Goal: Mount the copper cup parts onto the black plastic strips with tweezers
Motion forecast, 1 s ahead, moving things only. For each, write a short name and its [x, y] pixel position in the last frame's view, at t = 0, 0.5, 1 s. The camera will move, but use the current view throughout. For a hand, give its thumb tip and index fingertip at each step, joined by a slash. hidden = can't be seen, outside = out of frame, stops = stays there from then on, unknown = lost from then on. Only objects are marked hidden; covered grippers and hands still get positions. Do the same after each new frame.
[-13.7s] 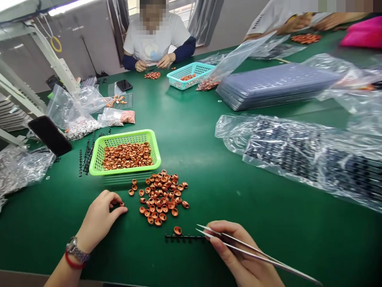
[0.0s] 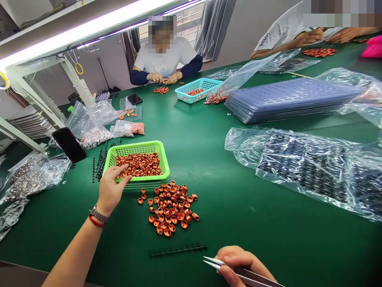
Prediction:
left hand: [129, 175]/[130, 167] [141, 196]/[143, 198] [165, 225]/[172, 229]

